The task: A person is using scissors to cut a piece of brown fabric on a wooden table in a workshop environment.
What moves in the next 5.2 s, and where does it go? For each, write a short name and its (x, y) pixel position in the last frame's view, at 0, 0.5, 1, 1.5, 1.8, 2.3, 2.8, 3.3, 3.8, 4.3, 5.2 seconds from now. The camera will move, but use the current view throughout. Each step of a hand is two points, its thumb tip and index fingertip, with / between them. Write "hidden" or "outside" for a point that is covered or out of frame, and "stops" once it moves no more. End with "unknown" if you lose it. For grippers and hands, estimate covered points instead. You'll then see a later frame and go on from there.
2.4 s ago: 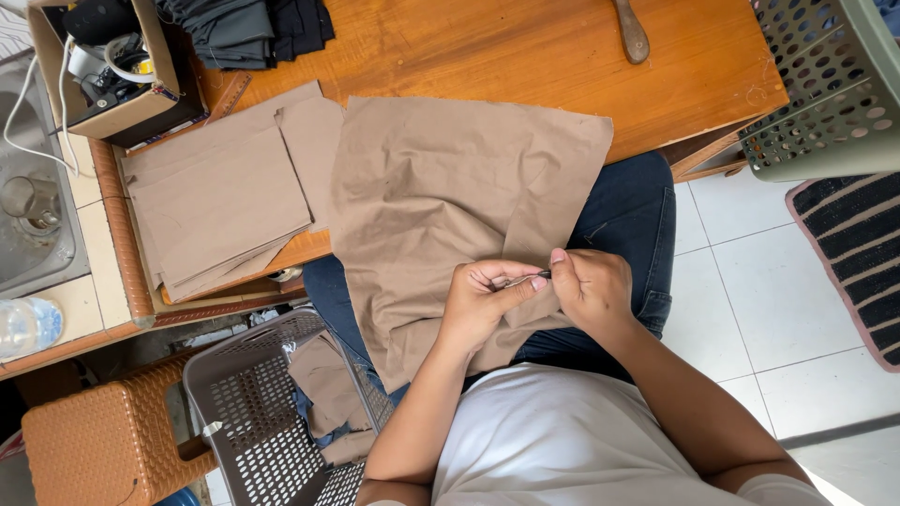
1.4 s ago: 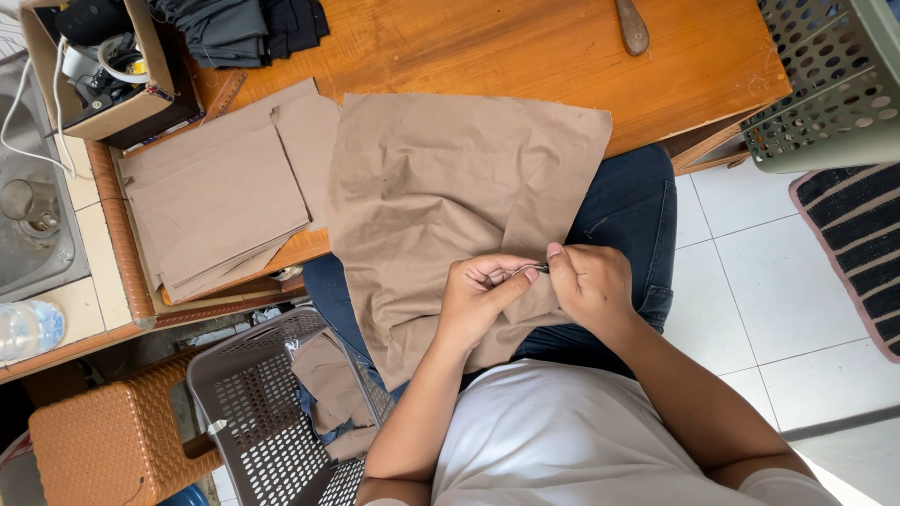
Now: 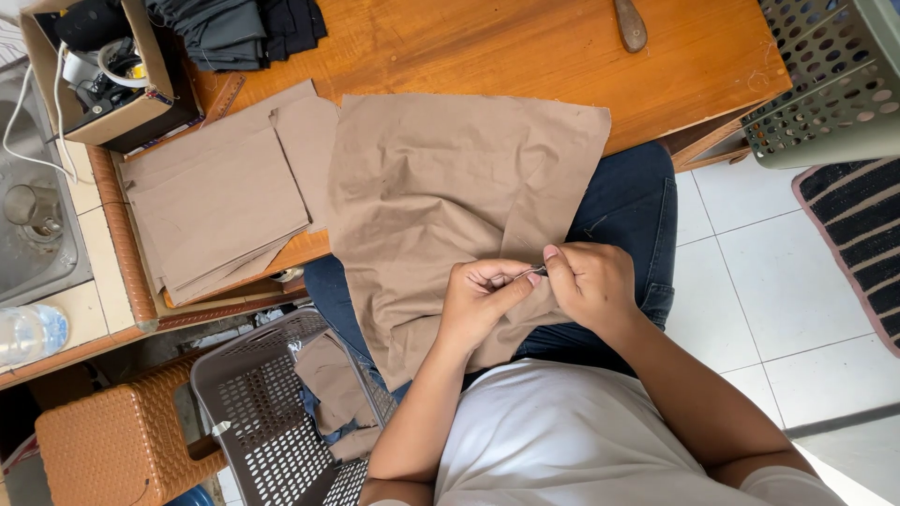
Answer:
large brown fabric piece: (450, 211) (451, 211) (451, 211) (451, 212) (452, 212) (451, 212) (451, 215) (437, 205) (409, 207) (414, 207) (448, 160)
small black thread snips: (541, 270) (541, 269) (539, 274) (539, 271) (539, 275) (540, 271) (562, 253) (565, 245) (539, 238) (545, 220) (626, 194)
left hand: (535, 279)/(538, 269) (537, 284)/(538, 274) (541, 288)/(543, 280) (543, 286)/(545, 279) (544, 290)/(546, 282) (541, 287)/(542, 278) (530, 272)/(534, 264) (488, 216)/(509, 235) (511, 240)/(515, 228) (508, 225)/(504, 205) (460, 41)/(425, 4)
right hand: (557, 242)/(576, 289) (556, 242)/(577, 290) (550, 246)/(573, 291) (552, 245)/(575, 290) (551, 245)/(577, 291) (554, 240)/(581, 289) (574, 227)/(587, 279) (568, 219)/(562, 260) (538, 192)/(543, 247) (514, 242)/(535, 238) (596, 188)/(597, 189)

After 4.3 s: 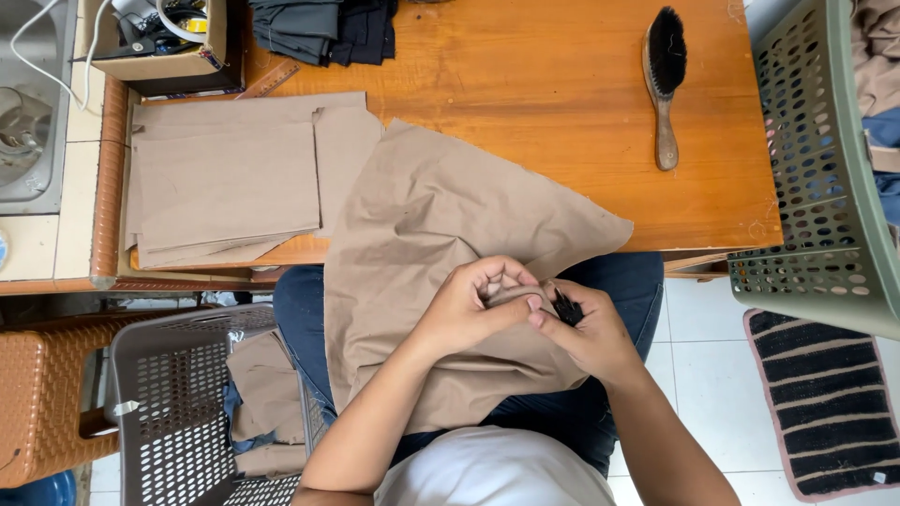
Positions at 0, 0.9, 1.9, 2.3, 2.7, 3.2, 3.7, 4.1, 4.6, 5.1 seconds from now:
large brown fabric piece: (447, 257) (476, 215) (466, 140) (463, 179) (457, 180) (434, 190) (441, 180) (440, 182) (442, 182) (443, 188)
small black thread snips: (565, 306) (632, 299) (581, 250) (595, 257) (599, 252) (550, 289) (559, 294) (566, 290) (583, 304) (554, 321)
left hand: (538, 305)/(538, 284) (520, 114)/(496, 70) (454, 267)/(421, 224) (345, 304)/(315, 293) (311, 289)/(301, 285) (238, 322)/(205, 325) (500, 375)/(504, 364) (494, 291)/(532, 283) (535, 269)/(540, 273) (556, 277)/(550, 302)
right hand: (531, 318)/(550, 320) (608, 286)/(606, 286) (562, 233)/(561, 249) (575, 242)/(576, 252) (578, 241)/(583, 251) (530, 279)/(537, 293) (530, 289)/(539, 293) (532, 289)/(546, 286) (602, 287)/(564, 292) (568, 301)/(538, 306)

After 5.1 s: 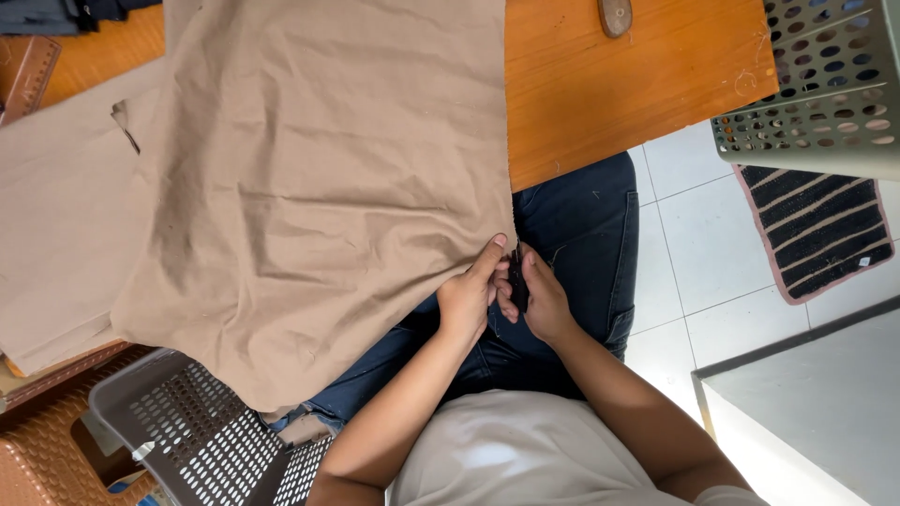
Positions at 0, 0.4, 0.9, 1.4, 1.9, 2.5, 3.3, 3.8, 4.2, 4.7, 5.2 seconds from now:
large brown fabric piece: (330, 166) (334, 166) (338, 179) (334, 184) stops
left hand: (506, 233)/(507, 260) (510, 239)/(508, 275) (519, 244)/(517, 279) (522, 246)/(517, 279) stops
right hand: (527, 252)/(496, 264) (527, 255)/(500, 278) (527, 253)/(507, 281) stops

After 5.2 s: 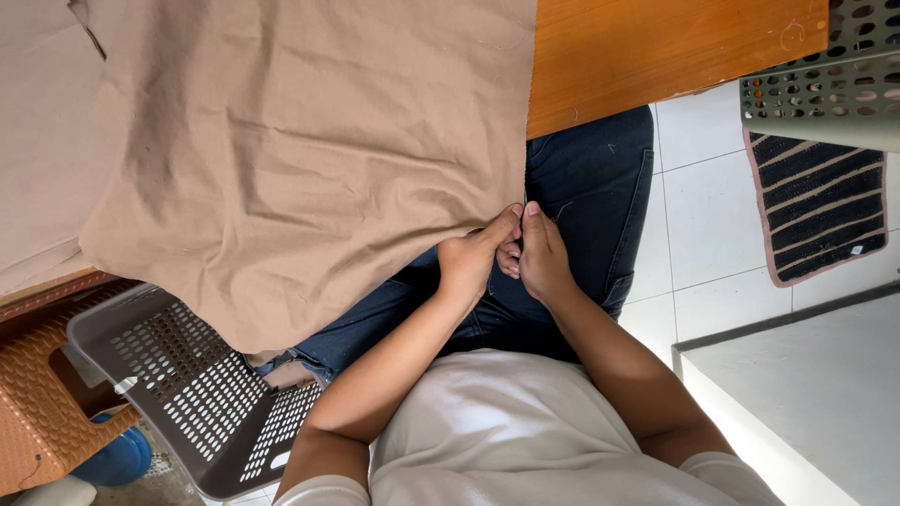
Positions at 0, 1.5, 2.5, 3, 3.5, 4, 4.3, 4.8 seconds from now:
left hand: (529, 203)/(520, 231) (522, 203)/(515, 229) (520, 202)/(513, 228) (517, 207)/(511, 231) (520, 213)/(509, 251) (518, 215)/(512, 247) (519, 215)/(516, 238) (519, 220)/(517, 239)

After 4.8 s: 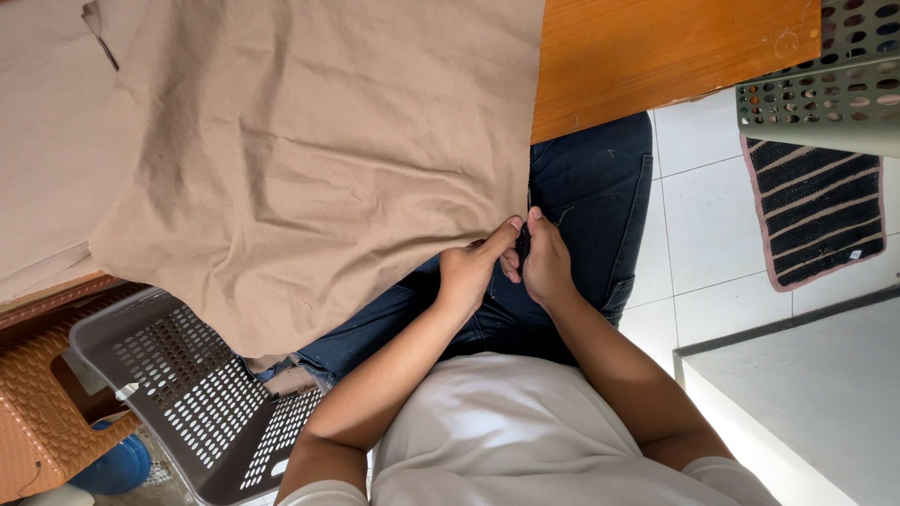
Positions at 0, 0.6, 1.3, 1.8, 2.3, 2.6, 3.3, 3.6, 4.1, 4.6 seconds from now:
right hand: (534, 211)/(511, 247) (534, 207)/(512, 244) (536, 205)/(514, 240) (541, 199)/(519, 237) (543, 201)/(521, 232) (542, 201)/(520, 235) (539, 203)/(517, 236) (540, 199)/(518, 234) (539, 202)/(509, 230) (543, 196)/(516, 223)

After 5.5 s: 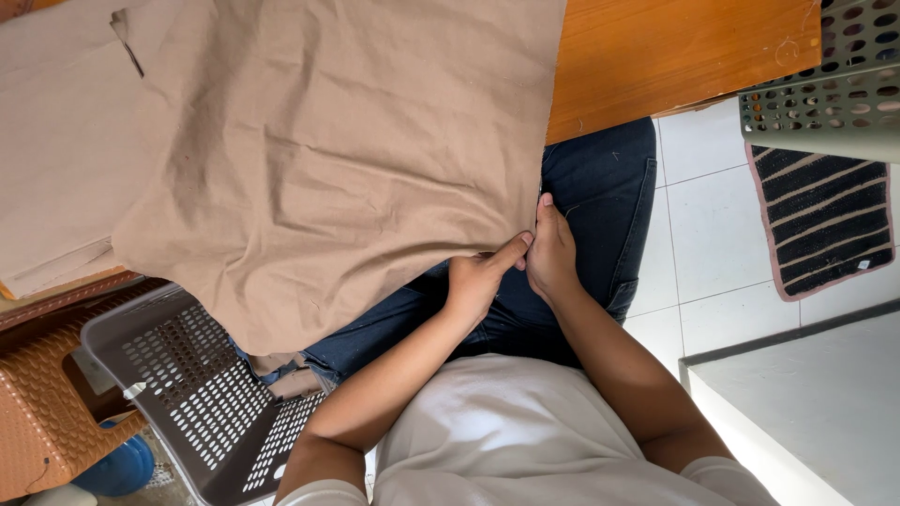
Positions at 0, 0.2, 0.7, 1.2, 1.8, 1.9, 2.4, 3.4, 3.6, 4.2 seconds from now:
small black thread snips: (537, 211) (538, 209) (540, 206) (538, 206) (568, 229) (573, 243) (637, 218) (557, 183) (557, 189) (631, 142)
left hand: (530, 237)/(524, 249) (530, 237)/(524, 247) (530, 238)/(524, 248) (529, 239)/(525, 248) (535, 254)/(522, 235) (525, 278)/(521, 263) (511, 294)/(514, 285) (444, 248)/(439, 234) (439, 235)/(440, 207) (481, 220)/(479, 209)
right hand: (549, 200)/(513, 220) (549, 204)/(514, 218) (555, 188)/(518, 203) (550, 199)/(514, 212) (573, 209)/(552, 206) (586, 227)/(556, 209) (617, 203)/(597, 209) (524, 183)/(526, 180) (524, 184)/(526, 186) (610, 104)/(611, 109)

